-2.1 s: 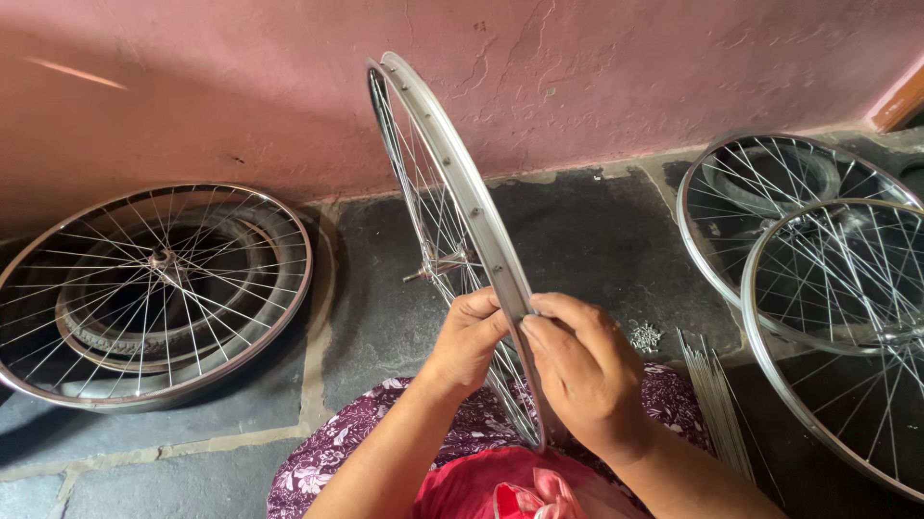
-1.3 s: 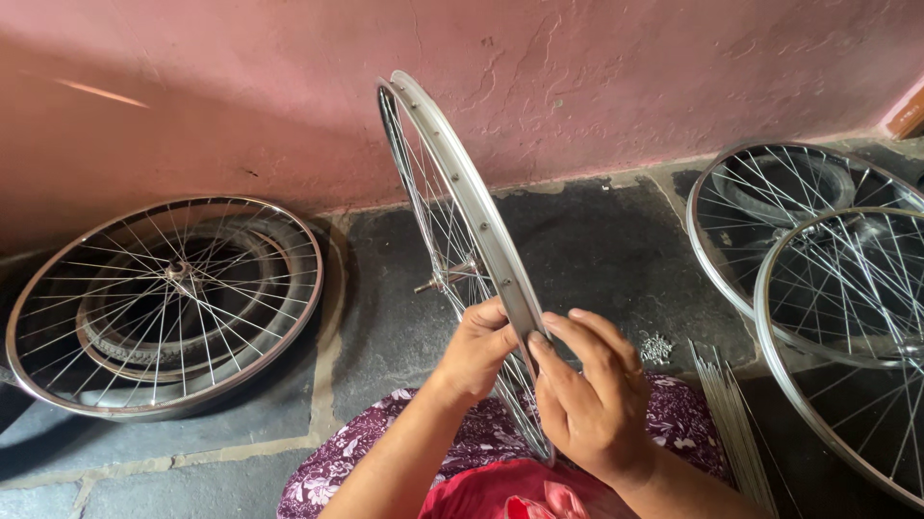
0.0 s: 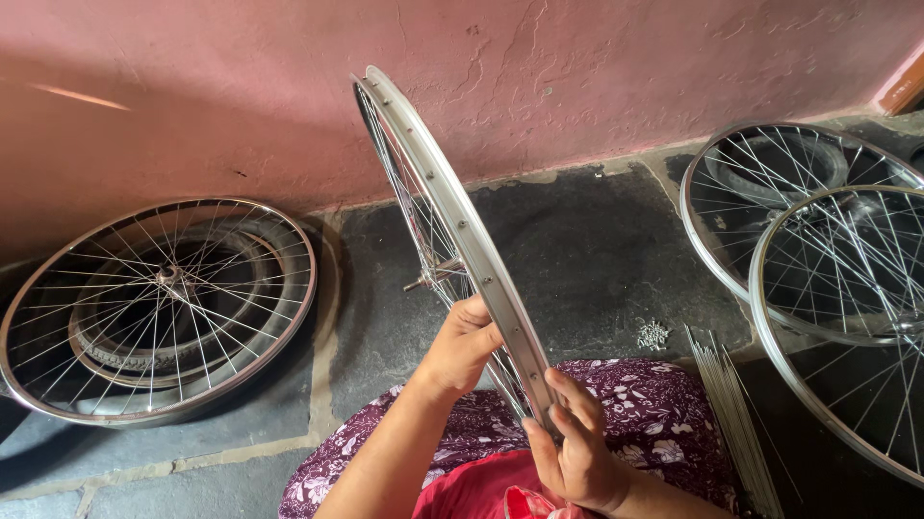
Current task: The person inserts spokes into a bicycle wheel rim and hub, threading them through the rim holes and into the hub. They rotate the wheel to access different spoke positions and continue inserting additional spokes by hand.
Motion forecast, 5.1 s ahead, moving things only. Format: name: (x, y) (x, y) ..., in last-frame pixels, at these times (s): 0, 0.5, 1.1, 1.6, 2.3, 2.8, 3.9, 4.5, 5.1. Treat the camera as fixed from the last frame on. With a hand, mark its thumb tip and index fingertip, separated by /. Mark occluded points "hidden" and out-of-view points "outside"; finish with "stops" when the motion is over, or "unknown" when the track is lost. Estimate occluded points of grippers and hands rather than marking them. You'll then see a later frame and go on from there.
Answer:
silver spoked bicycle wheel: (452, 265) (439, 259) (414, 263) (433, 260) (435, 259) (439, 258) (449, 269) (434, 258) (447, 241)
left hand: (509, 324)/(522, 318) (464, 340)/(455, 276) (341, 376)/(320, 307) (370, 386)/(356, 316) (384, 383)/(369, 331) (402, 409)/(394, 365) (375, 414)/(387, 354) (349, 416)/(340, 376) (359, 381)/(362, 338)
right hand: (528, 425)/(554, 401) (476, 441)/(473, 364) (508, 335)/(503, 315) (459, 202)/(488, 160) (443, 292)/(405, 280) (445, 265)/(440, 254) (434, 331)/(423, 311) (664, 343)/(663, 338) (657, 350)/(658, 349)

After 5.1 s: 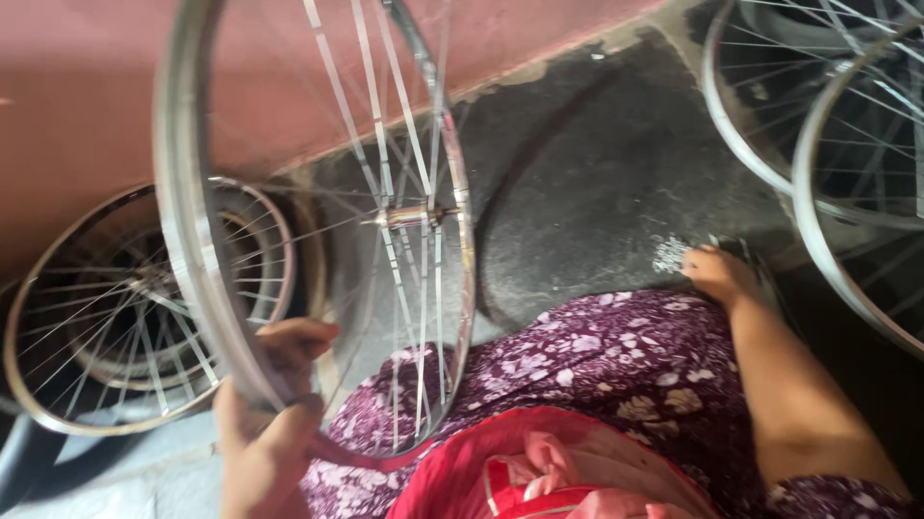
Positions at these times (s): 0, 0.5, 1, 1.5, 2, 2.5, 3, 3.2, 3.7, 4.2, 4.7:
silver spoked bicycle wheel: (390, 218) (397, 215) (415, 241) (406, 253) (397, 259) (378, 272) (384, 262) stops
left hand: (311, 411)/(307, 360) (393, 350)/(379, 309) (449, 337)/(481, 311) (478, 311)/(483, 296) (487, 308)/(498, 304) (478, 305)/(493, 289) (490, 285)/(504, 278) (493, 280)/(507, 275) (489, 276)/(504, 275) (499, 296)/(510, 273) (495, 294)/(504, 277)
right hand: (680, 262)/(682, 260) (624, 291)/(611, 289) (505, 454)/(501, 451) (520, 459)/(517, 459) (594, 367)/(586, 360) (495, 342)/(471, 338) (498, 311)/(496, 307) (502, 310)/(500, 302) (502, 321)/(487, 308) (532, 327)/(502, 318) (538, 333)/(511, 318)

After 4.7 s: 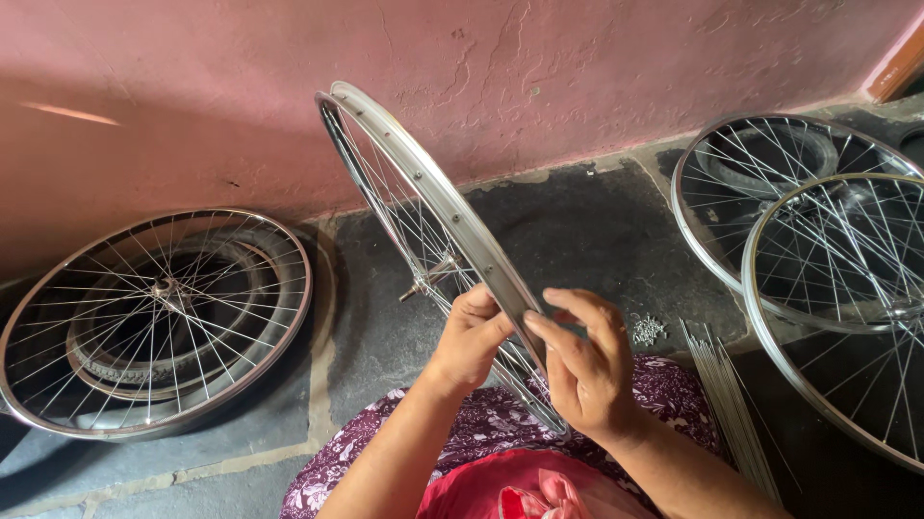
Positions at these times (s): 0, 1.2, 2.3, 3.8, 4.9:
silver spoked bicycle wheel: (440, 268) (449, 263) (453, 256) (419, 262) (419, 259)
left hand: (516, 312)/(523, 301) (515, 311)/(533, 301) (483, 290)/(476, 279) (452, 328)/(399, 266) (360, 354)/(350, 290)
right hand: (553, 336)/(537, 315) (537, 415)/(568, 371) (533, 422)/(560, 380) (478, 488)/(468, 402) (439, 282)/(411, 258)

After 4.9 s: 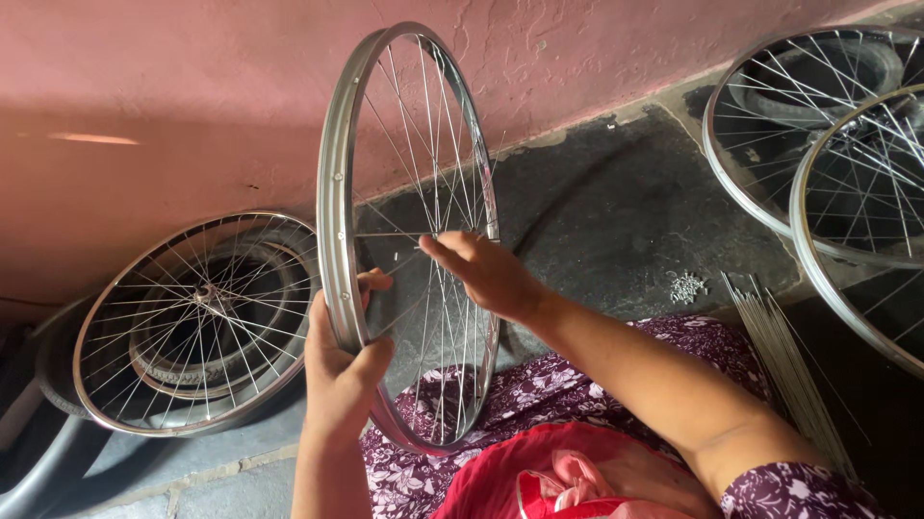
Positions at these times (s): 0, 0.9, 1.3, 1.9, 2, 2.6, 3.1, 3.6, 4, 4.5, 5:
silver spoked bicycle wheel: (430, 242) (431, 245) (434, 245) (443, 246) (444, 250) (440, 248) (440, 237) (448, 231) (461, 223) (447, 250) (460, 242)
left hand: (383, 343)/(365, 281) (406, 366)/(387, 308) (417, 392)/(395, 338) (424, 334)/(414, 286) (418, 368)/(413, 305) (396, 427)/(380, 389) (383, 411)/(369, 363) (412, 389)/(417, 353) (509, 309)/(492, 278) (507, 318)/(522, 313) (509, 286)/(513, 287)
right hand: (457, 261)/(425, 242) (441, 250)/(452, 242) (438, 238)/(436, 232) (428, 287)/(424, 280) (443, 289)/(436, 284) (677, 274)/(679, 264) (704, 301)/(712, 292) (687, 270)/(693, 262) (555, 411)/(559, 394) (562, 406)/(567, 400) (562, 400)/(570, 393)

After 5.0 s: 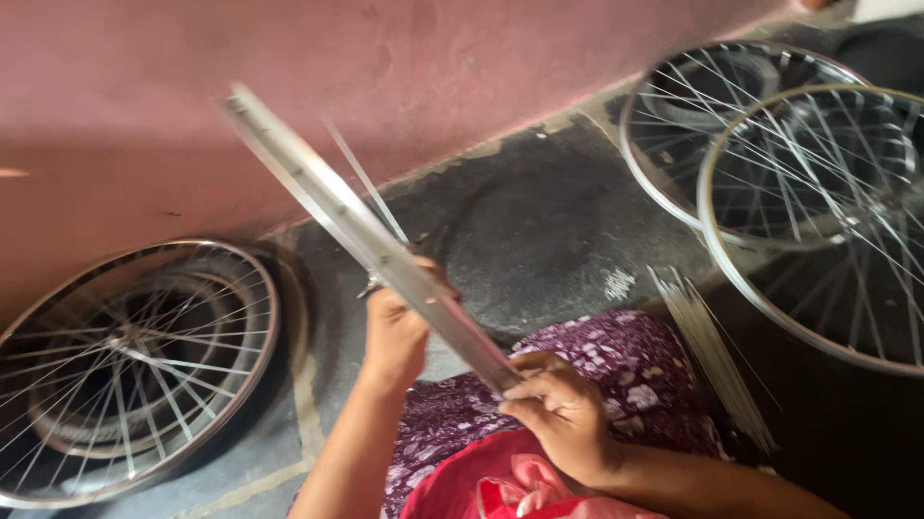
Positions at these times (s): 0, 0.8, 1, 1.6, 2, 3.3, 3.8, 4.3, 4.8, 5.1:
silver spoked bicycle wheel: (393, 259) (403, 256) (407, 254) (397, 259) (396, 258) (401, 258) (404, 255) (381, 254) (368, 259) (378, 258)
left hand: (444, 300)/(449, 300) (468, 290)/(483, 287) (478, 281)/(488, 279) (471, 276)/(483, 267) (465, 277)/(478, 267) (470, 292)/(480, 283) (472, 293)/(487, 293) (391, 332)/(385, 280) (322, 393)/(299, 336) (333, 403)/(319, 352)
right hand: (507, 408)/(514, 400) (560, 362)/(561, 350) (546, 300)/(542, 284) (485, 287)/(479, 274) (473, 294)/(463, 274) (508, 390)/(533, 339) (511, 396)/(532, 347) (454, 447)/(446, 368) (470, 234)/(501, 203) (438, 196)/(440, 170)

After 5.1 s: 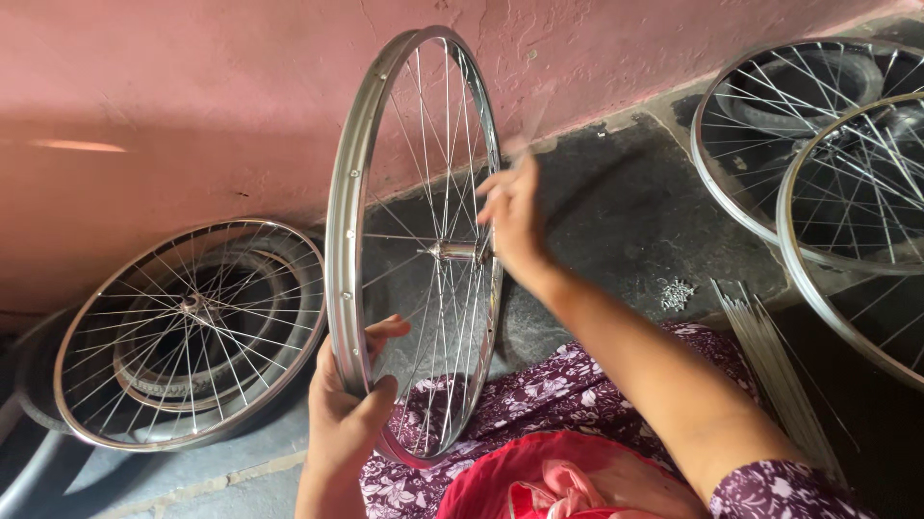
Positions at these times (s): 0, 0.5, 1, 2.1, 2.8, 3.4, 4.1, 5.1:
silver spoked bicycle wheel: (439, 249) (433, 251) (445, 251) (440, 256) (426, 258) (425, 242) (425, 235) (458, 260)
left hand: (387, 387)/(378, 336) (386, 383)/(372, 333) (408, 391)/(395, 350) (414, 321)/(413, 277) (379, 435)/(368, 393) (380, 422)/(371, 362) (469, 335)/(456, 293) (530, 324)/(536, 328)
right hand: (496, 191)/(500, 165) (441, 279)/(409, 263) (459, 241)/(470, 238) (435, 284)/(419, 281) (660, 278)/(662, 266) (666, 294)/(679, 283) (556, 400)/(559, 391) (559, 465)/(554, 454)

